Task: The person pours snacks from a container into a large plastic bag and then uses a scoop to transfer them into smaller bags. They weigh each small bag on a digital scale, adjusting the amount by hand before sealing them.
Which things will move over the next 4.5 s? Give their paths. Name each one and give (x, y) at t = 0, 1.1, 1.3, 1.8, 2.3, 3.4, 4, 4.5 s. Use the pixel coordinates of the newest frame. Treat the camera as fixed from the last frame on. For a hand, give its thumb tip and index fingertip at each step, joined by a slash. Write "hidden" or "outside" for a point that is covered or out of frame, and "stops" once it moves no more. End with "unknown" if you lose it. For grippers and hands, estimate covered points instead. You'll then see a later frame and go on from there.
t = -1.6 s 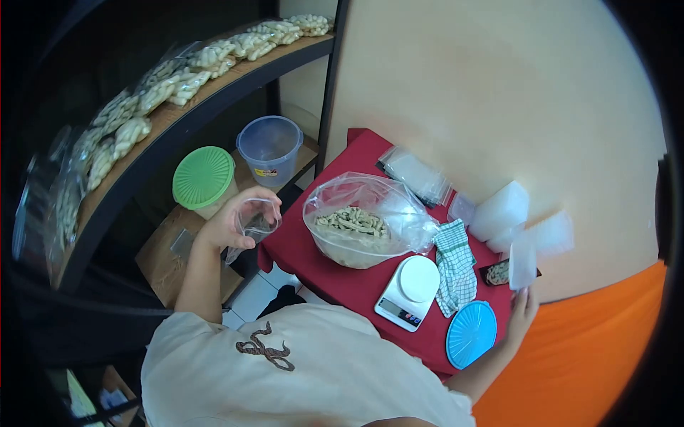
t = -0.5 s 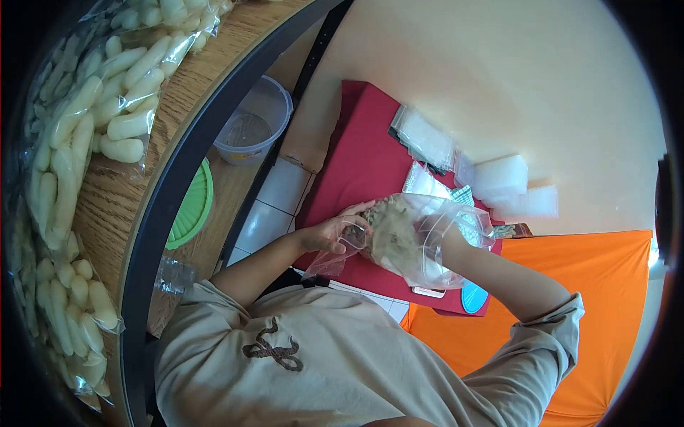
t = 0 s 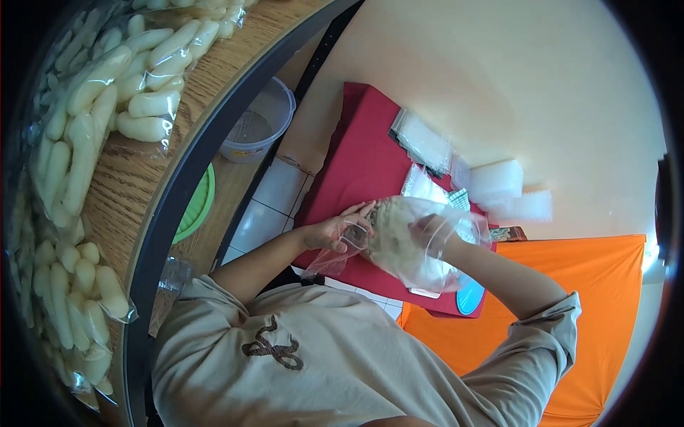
small clear zip bag: (342, 246) (355, 260) (354, 257) (364, 259) (434, 244) (532, 275) (545, 246) (354, 194)
translucent plastic scoop: hidden hidden (400, 234) (445, 246) (489, 250) (565, 266) (616, 261) (437, 248)
left hand: (346, 255)/(374, 235) (359, 236)/(389, 228) (351, 226)/(384, 217) (357, 229)/(400, 203) (431, 284)/(452, 210) (550, 285)/(560, 232) (557, 247)/(581, 194) (372, 197)/(357, 166)
right hand: (410, 232)/(417, 240) (400, 233)/(403, 245) (413, 236)/(413, 246) (462, 247)/(450, 260) (511, 258)/(499, 275) (582, 260)/(583, 242) (641, 262)/(629, 264) (461, 263)/(454, 249)

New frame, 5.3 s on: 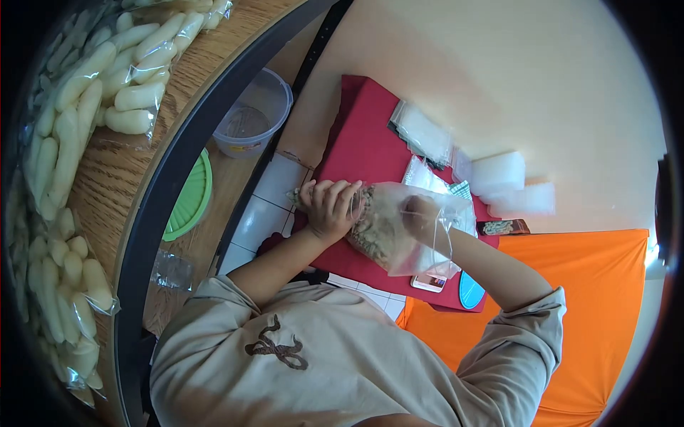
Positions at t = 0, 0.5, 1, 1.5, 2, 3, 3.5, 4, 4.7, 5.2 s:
small clear zip bag: (347, 205) (349, 211) (348, 206) (369, 199) (368, 215) (492, 271) (496, 264) (502, 249) (496, 241) (484, 222)
translucent plastic scoop: hidden hidden hidden (405, 211) (451, 229) (503, 249) (508, 251) (511, 232) (511, 227) (507, 228)
large clear bag of snacks: (388, 224) (387, 223) (382, 219) (395, 221) (405, 227) stops
left hand: (360, 199)/(357, 185) (357, 203)/(355, 189) (357, 204)/(353, 180) (377, 206)/(376, 179) (386, 236)/(382, 180) (489, 289)/(513, 239) (494, 278)/(518, 234) (502, 265)/(522, 220) (497, 250)/(526, 210) (483, 235)/(504, 197)
right hand: (398, 218)/(399, 218) (394, 207)/(391, 208) (388, 208)/(388, 216) (418, 208)/(417, 218) (476, 239)/(474, 252) (528, 257)/(520, 266) (535, 254)/(526, 260) (539, 241)/(528, 248) (541, 239)/(529, 243) (531, 245)/(516, 255)

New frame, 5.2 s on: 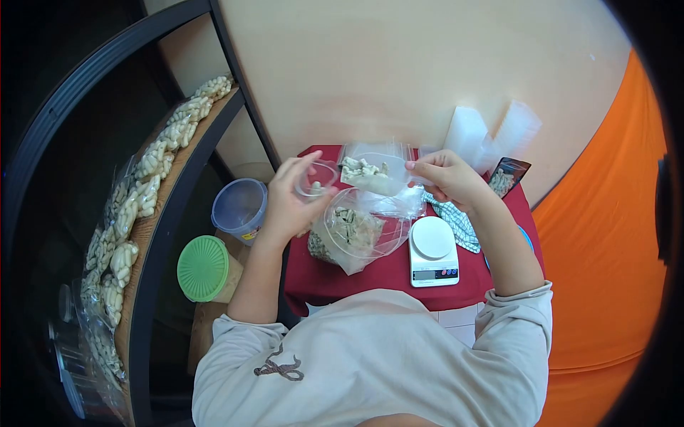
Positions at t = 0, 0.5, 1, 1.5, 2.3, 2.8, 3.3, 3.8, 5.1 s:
small clear zip bag: (316, 184) (266, 243) (270, 250) (319, 254) (341, 297) (321, 299) (356, 291) (432, 250) (457, 218)
translucent plastic scoop: (375, 173) (458, 199) (502, 242) (498, 226) (500, 230) stops
large clear bag of snacks: (353, 231) (353, 231) (353, 231) (353, 231) (353, 231) (348, 223) (334, 224) stops
left hand: (332, 193)/(319, 156) (232, 239)/(246, 197) (233, 271)/(238, 205) (297, 293)/(297, 211) (341, 342)/(317, 262) (333, 301)/(310, 261) (373, 304)/(366, 267) (412, 240)/(442, 201) (457, 212)/(444, 192)
right hand: (405, 166)/(410, 187) (470, 212)/(470, 210) (505, 255)/(511, 251) (503, 239)/(509, 235) (492, 245)/(503, 227) (401, 194)/(405, 166) (370, 182)/(371, 152) (444, 280)/(428, 261) (466, 241)/(458, 242)

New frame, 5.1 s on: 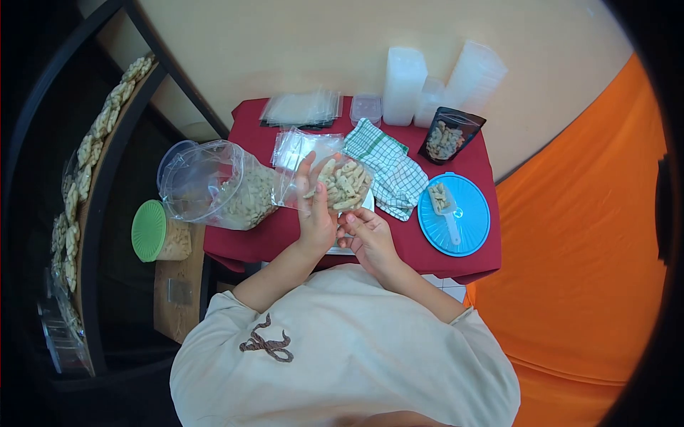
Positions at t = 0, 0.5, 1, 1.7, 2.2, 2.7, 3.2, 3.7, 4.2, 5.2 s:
small clear zip bag: (333, 185) (341, 189) (313, 216) (256, 245) (261, 246) (292, 228) (332, 201) (347, 204) stops
left hand: (316, 180)/(314, 153) (306, 176)/(321, 152) (313, 219)/(314, 196) (236, 279)/(273, 220) (240, 272)/(285, 227) (278, 252)/(319, 213) (316, 221)/(316, 172) (297, 231)/(298, 212) (298, 231)/(299, 213) (302, 223)/(301, 210)
right hand: (352, 213)/(344, 213) (350, 236)/(349, 240) (342, 235)/(339, 212) (356, 243)/(379, 227) (373, 228)/(387, 222) (352, 236)/(361, 212) (358, 194)/(355, 189) (370, 189)/(380, 182) (403, 197)/(406, 192) (390, 208)/(390, 207)

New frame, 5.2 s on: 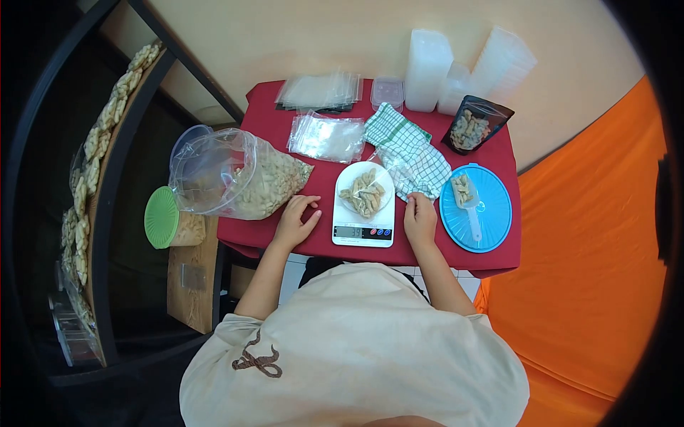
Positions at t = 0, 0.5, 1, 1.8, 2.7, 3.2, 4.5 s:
small clear zip bag: (368, 192) (368, 192) (376, 186) (361, 188) (349, 209) (319, 212) (303, 214)
left hand: (318, 213)/(318, 198) (367, 195)/(351, 168) (379, 212)/(369, 172) (370, 222)/(368, 194) (339, 208)/(346, 184) (294, 192)/(314, 189) (312, 247)/(294, 181)
right hand: (411, 199)/(411, 198) (410, 199)/(409, 199) (383, 217)/(394, 197) (373, 222)/(375, 199) (354, 215)/(362, 195) (340, 194)/(336, 182) (344, 240)/(342, 207)

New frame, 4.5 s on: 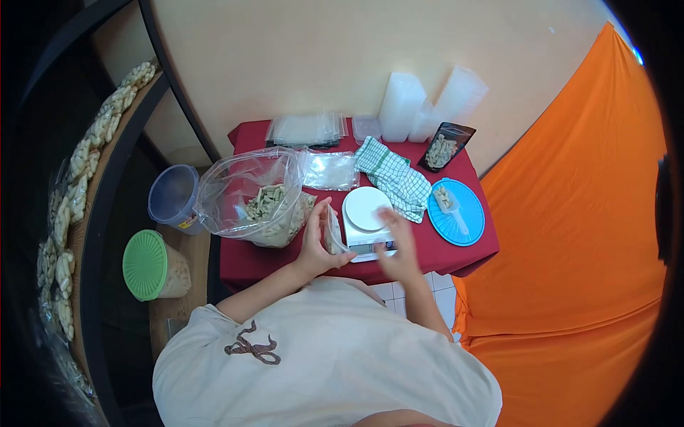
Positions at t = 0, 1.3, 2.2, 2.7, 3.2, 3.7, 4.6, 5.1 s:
small clear zip bag: (333, 232) (341, 235) (348, 234) (356, 234) (344, 219) (389, 203) (380, 204) (380, 204)
translucent plastic scoop: (447, 202) (374, 224) (375, 230) (385, 227) (428, 200) (446, 199) stops
left hand: (354, 257)/(326, 201) (351, 250)/(344, 207) (356, 251)/(352, 208) (362, 249)/(359, 209) (360, 232)/(340, 190) (398, 216)/(402, 179) (359, 225)/(343, 200) (368, 214)/(357, 189)
right hand: (380, 245)/(378, 215) (402, 229)/(399, 213) (403, 238)/(401, 221) (409, 236)/(408, 220) (444, 215)/(445, 204) (457, 213)/(461, 205) stops

